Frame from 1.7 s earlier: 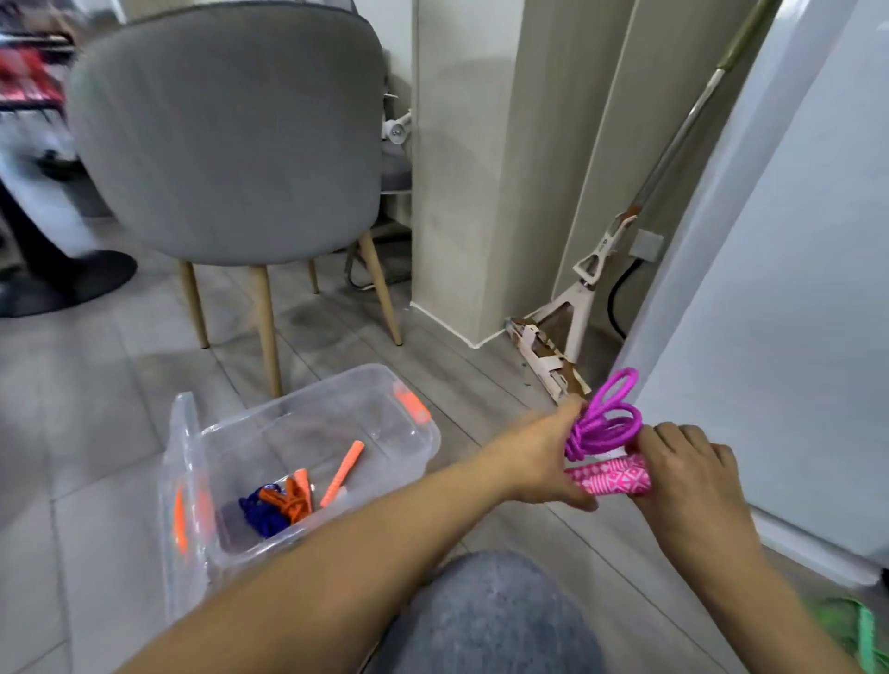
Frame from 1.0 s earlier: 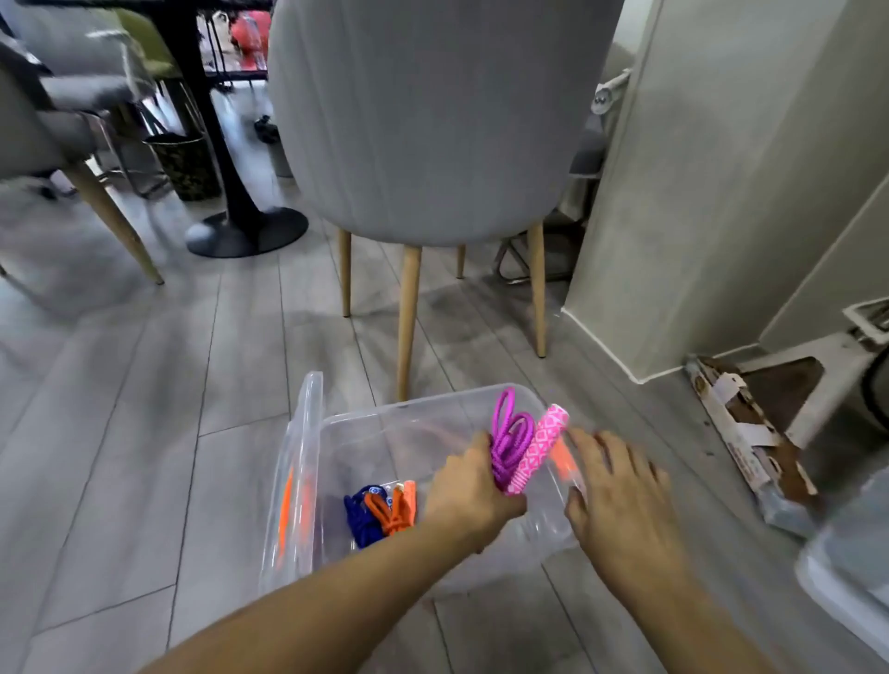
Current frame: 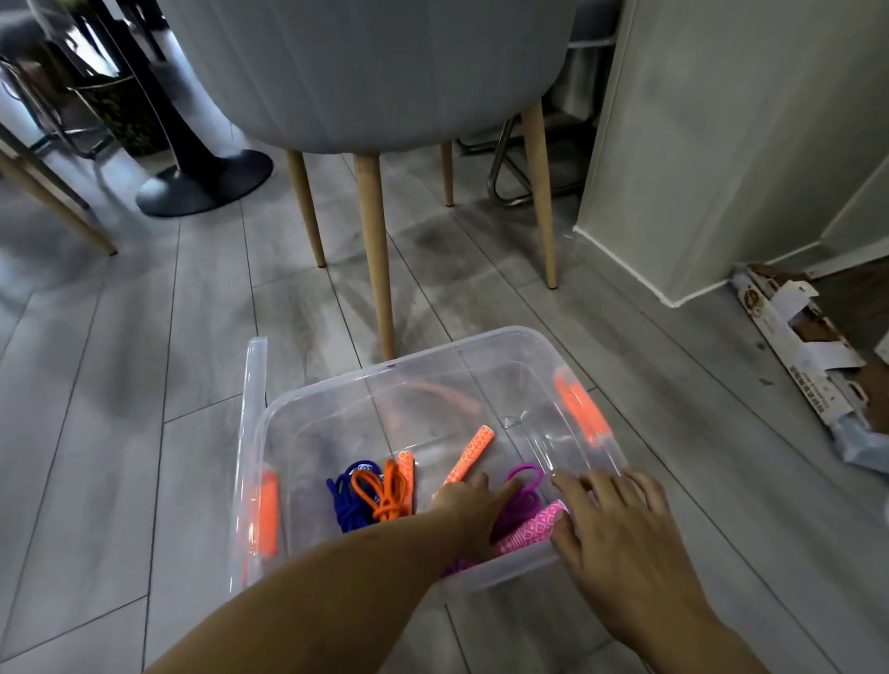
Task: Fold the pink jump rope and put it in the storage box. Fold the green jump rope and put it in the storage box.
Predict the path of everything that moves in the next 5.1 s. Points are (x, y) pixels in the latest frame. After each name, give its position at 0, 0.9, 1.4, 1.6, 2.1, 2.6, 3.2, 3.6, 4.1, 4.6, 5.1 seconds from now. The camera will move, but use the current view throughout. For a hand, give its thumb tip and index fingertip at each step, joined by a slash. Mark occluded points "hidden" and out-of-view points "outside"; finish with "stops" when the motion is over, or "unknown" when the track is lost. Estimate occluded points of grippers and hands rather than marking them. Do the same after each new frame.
pink jump rope: (517, 520) (466, 501) (469, 489) stops
left hand: (505, 542)/(519, 464) (472, 487)/(444, 455) (772, 542)/(781, 440) outside unknown
right hand: (566, 513)/(561, 495) (575, 516)/(572, 468) outside outside unknown

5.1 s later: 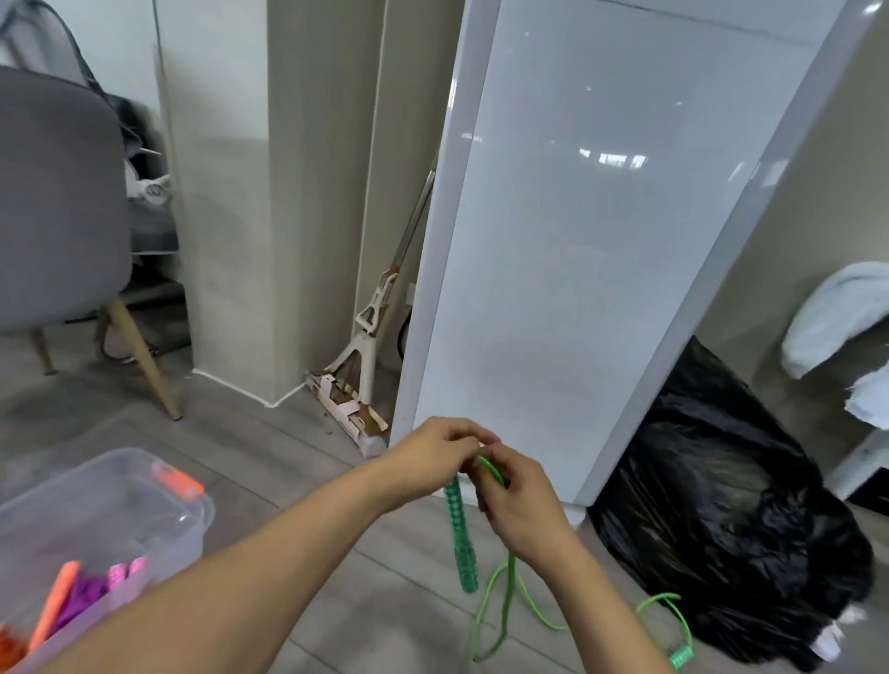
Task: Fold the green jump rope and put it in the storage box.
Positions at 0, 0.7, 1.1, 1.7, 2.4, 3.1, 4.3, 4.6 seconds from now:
green jump rope: (486, 549) (449, 410) (445, 457) (470, 457) (462, 452) (388, 421) (481, 459) (477, 468)
left hand: (471, 442)/(490, 444) (396, 394)/(412, 410) (457, 424)/(466, 434) (476, 435)/(485, 435) (473, 423)/(467, 437) (383, 374)/(390, 379) (497, 446)/(497, 470) (492, 452)/(488, 473)
right hand: (473, 459)/(465, 476) (548, 451)/(543, 475) (507, 449)/(498, 435) (502, 448)/(501, 439) (479, 463)/(473, 455) (472, 483)/(476, 513) (510, 445)/(503, 467) (510, 447)/(521, 475)

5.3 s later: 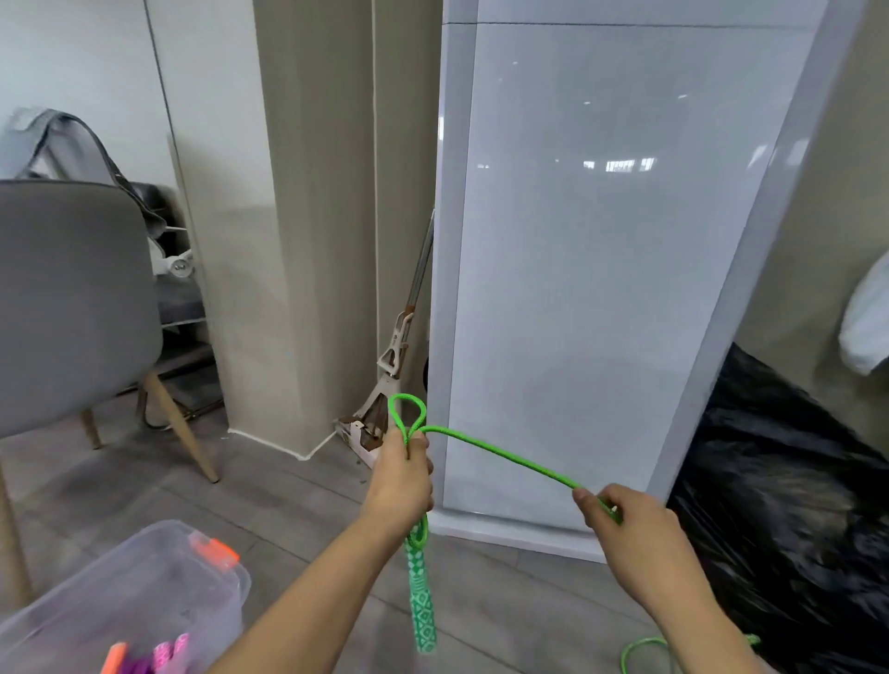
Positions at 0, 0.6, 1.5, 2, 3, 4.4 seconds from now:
green jump rope: (414, 452) (468, 464) (421, 476) (387, 426) (499, 495) (469, 468)
left hand: (419, 435)/(426, 450) (473, 444)/(480, 451) (416, 456)/(423, 455) (396, 411)/(403, 431) (519, 493)/(511, 518) (475, 460)/(482, 460)
right hand: (579, 486)/(593, 530) (509, 486)/(504, 480) (475, 526)/(444, 509) (532, 517)/(552, 546) (526, 482)/(521, 502) (526, 493)/(516, 482)

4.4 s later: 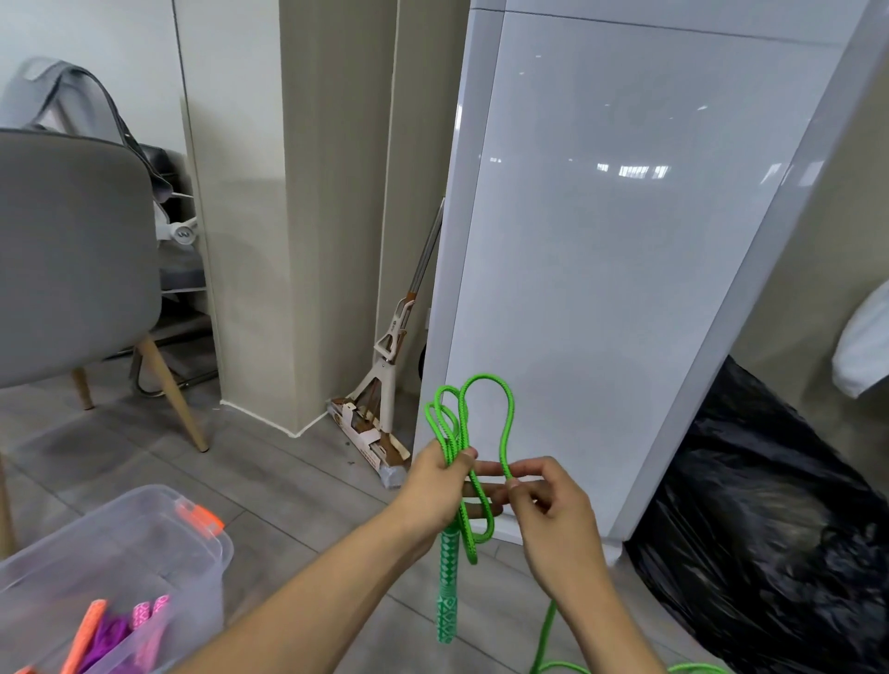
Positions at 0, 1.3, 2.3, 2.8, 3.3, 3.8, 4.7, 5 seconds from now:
green jump rope: (463, 459) (409, 426) (490, 495) (401, 432) (459, 465) (472, 478) (409, 454) (386, 421)
left hand: (470, 451)/(476, 452) (429, 413)/(426, 431) (510, 497)/(501, 506) (412, 422)/(415, 435) (471, 446)/(477, 447) (492, 468)/(497, 477) (413, 425)/(414, 433) (403, 403)/(406, 419)
right hand: (517, 487)/(508, 476) (534, 489)/(536, 509) (520, 485)/(514, 501) (531, 485)/(527, 511) (529, 478)/(523, 466) (509, 491)/(484, 477) (476, 514)/(463, 514) (538, 506)/(545, 530)

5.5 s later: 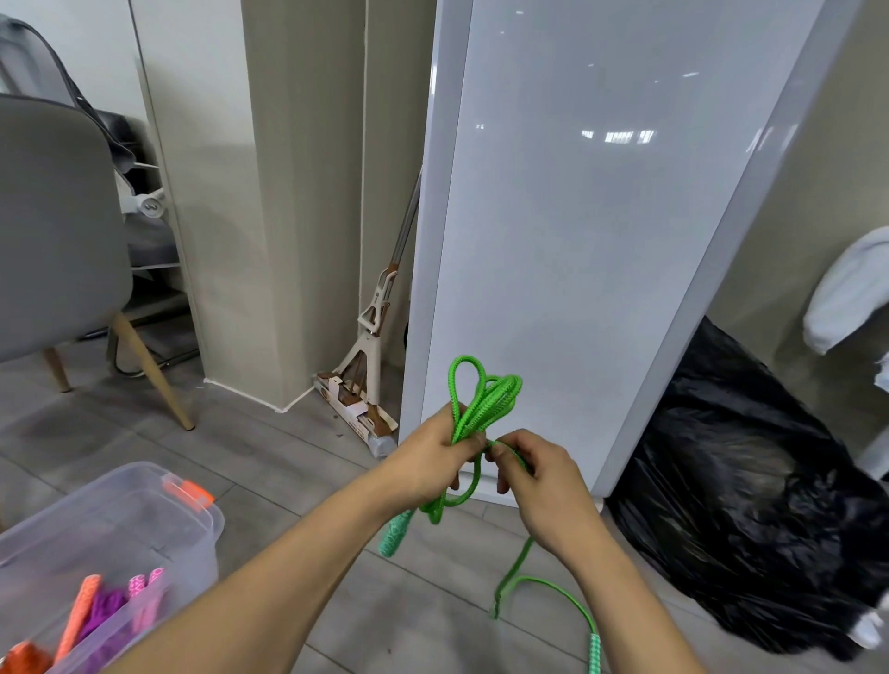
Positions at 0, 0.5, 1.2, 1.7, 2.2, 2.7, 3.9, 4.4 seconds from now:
green jump rope: (467, 431) (473, 453) (394, 414) (460, 447) (412, 417) (368, 390) (414, 420) (440, 437)
left hand: (481, 431)/(484, 430) (494, 455)/(489, 471) (398, 405)/(410, 414) (476, 431)/(477, 438) (419, 396)/(425, 405) (379, 368)/(385, 393) (424, 404)/(428, 420) (455, 418)/(458, 422)
right hand: (497, 444)/(490, 463) (501, 447)/(497, 465) (549, 447)/(523, 443) (492, 452)/(484, 447) (477, 460)/(457, 445) (522, 468)/(528, 499) (517, 460)/(515, 480) (522, 443)/(519, 441)

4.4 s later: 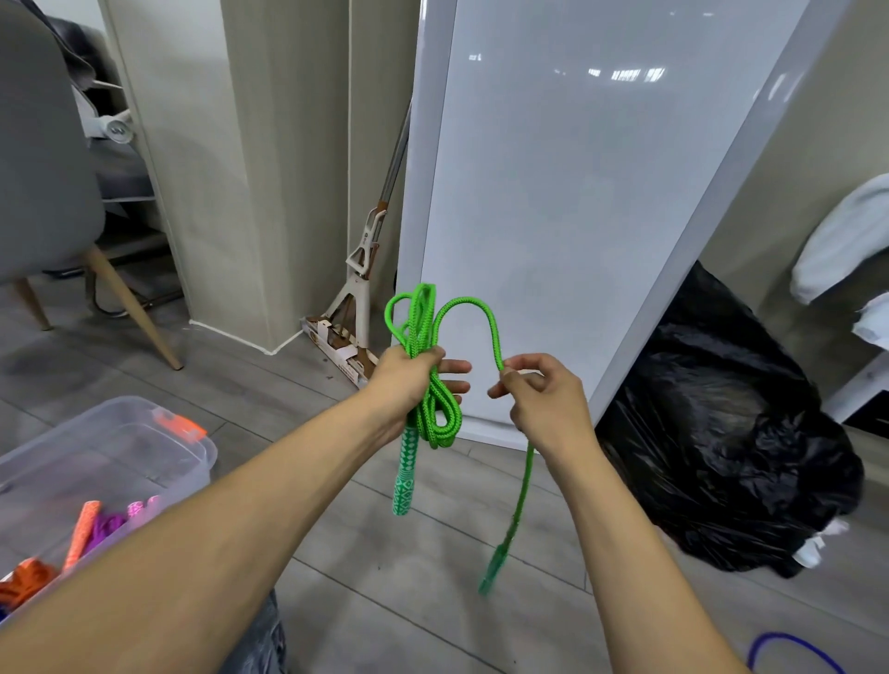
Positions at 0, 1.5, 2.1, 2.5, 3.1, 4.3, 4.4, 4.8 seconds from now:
green jump rope: (426, 368) (428, 389) (506, 406) (458, 373) (435, 400) (457, 363) stops
left hand: (442, 351)/(445, 355) (405, 400)/(405, 391) (483, 420)/(491, 416) (446, 336)/(451, 371) (435, 361)/(418, 372) (448, 335)/(477, 354) (450, 335)/(479, 351) (455, 336)/(496, 355)
right hand: (507, 374)/(505, 373) (517, 369)/(520, 379) (533, 386)/(523, 381) (511, 390)/(500, 401) (455, 426)/(447, 441) (529, 364)/(510, 356) (526, 346)/(513, 340) (527, 322)/(529, 333)

